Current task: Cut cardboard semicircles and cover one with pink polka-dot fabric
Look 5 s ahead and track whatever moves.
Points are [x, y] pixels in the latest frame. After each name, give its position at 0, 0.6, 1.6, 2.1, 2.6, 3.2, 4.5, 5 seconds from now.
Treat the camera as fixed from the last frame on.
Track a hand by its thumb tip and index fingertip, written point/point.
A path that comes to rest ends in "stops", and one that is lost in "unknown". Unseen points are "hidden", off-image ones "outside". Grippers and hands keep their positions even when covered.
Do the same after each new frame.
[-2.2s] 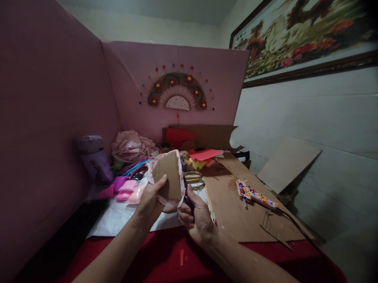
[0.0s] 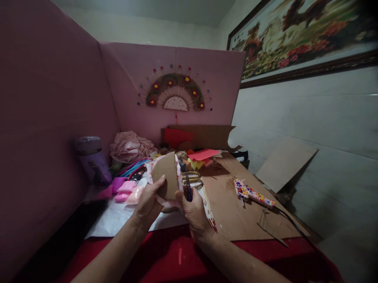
cardboard piece covered in pink polka-dot fabric: [165, 178] [165, 182] [162, 187] stops
small black scissors: [188, 189] [189, 193] [188, 198] [189, 197] [191, 197] [190, 196] [190, 197] [196, 200]
left hand: [167, 178]/[168, 168] [155, 172]/[156, 157] [160, 180]/[162, 161] [157, 175]/[157, 160] [156, 175]/[156, 160] [158, 175]/[157, 159] [157, 175]/[156, 158] [157, 174]/[155, 157]
right hand: [178, 190]/[180, 187] [175, 198]/[180, 199] [176, 201]/[185, 204] [192, 186]/[187, 200] [196, 189]/[189, 208] [196, 186]/[191, 210] [194, 188]/[192, 213] [199, 193]/[198, 217]

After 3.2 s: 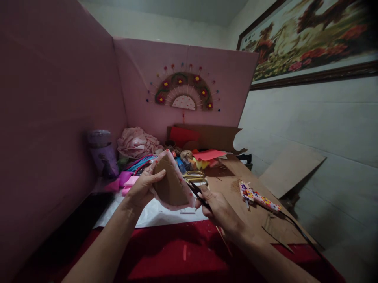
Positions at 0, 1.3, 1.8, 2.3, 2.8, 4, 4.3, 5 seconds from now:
small black scissors: [198, 193] [198, 195] [204, 199] [199, 194] [199, 193] [197, 194] stops
right hand: [205, 184]/[198, 208] [203, 187]/[199, 211] [208, 191]/[205, 215] [203, 184]/[199, 210] [204, 183]/[199, 208] [202, 184]/[199, 210] [199, 182]/[194, 207] [197, 183]/[192, 204]

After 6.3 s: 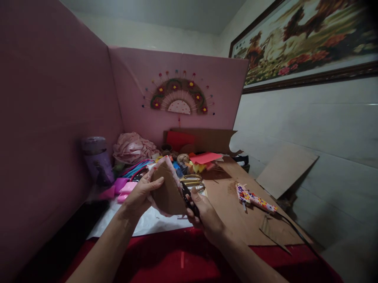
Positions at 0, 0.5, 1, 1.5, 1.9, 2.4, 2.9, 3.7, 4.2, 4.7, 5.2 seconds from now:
left hand: [165, 178]/[164, 159] [164, 178]/[164, 158] [165, 178]/[163, 158] [167, 179]/[165, 159] [167, 180]/[166, 160] [167, 180]/[165, 160] [166, 179]/[165, 160] [166, 180]/[165, 161] [167, 181]/[167, 163] stops

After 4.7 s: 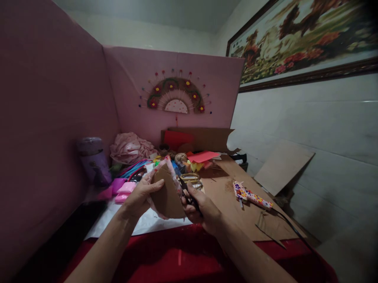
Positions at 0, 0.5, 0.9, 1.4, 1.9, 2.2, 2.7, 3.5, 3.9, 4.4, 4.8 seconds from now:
left hand: [164, 181]/[164, 161] [165, 181]/[166, 163] [166, 183]/[167, 165] [166, 183]/[168, 167] [167, 185]/[168, 166] [167, 185]/[168, 165] [167, 186]/[170, 169] [168, 186]/[170, 170] [168, 186]/[170, 170] [168, 187]/[171, 171] [168, 188]/[172, 179]

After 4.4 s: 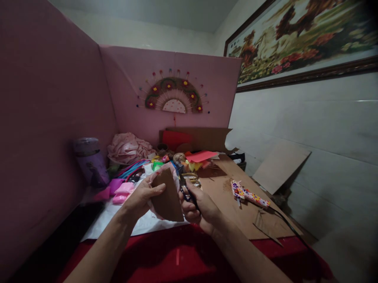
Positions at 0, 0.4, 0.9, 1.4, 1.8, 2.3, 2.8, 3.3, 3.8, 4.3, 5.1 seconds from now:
left hand: [166, 187]/[169, 171] [166, 189]/[170, 179] [165, 188]/[168, 177] [167, 190]/[170, 182] [167, 191]/[172, 183] [168, 191]/[171, 183] [168, 192]/[171, 181] [168, 195]/[172, 185] [169, 195]/[173, 184] [168, 195]/[172, 185] [171, 197]/[176, 188]

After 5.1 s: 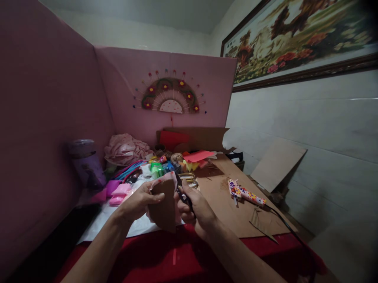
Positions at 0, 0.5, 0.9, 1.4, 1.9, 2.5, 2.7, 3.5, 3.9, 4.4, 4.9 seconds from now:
cardboard piece covered in pink polka-dot fabric: [163, 201] [163, 203] [163, 205] [164, 206] [163, 196] [160, 183] [158, 184] [164, 176] [165, 176] [164, 179] [164, 179]
small black scissors: [181, 189] [181, 189] [184, 189] [184, 186] [194, 174] [189, 174] [189, 175] [191, 177] [192, 177] [191, 179] [190, 180]
left hand: [166, 198]/[172, 188] [166, 199]/[171, 190] [166, 201]/[171, 193] [167, 202]/[172, 195] [164, 189]/[167, 178] [154, 177]/[152, 166] [155, 177]/[153, 167] [152, 177]/[157, 170] [156, 180]/[157, 174] [156, 181]/[158, 173] [153, 175]/[153, 164]
right hand: [186, 177]/[177, 196] [183, 179]/[180, 195] [185, 178]/[178, 196] [185, 178]/[181, 192] [194, 164]/[192, 177] [181, 173]/[176, 188] unknown

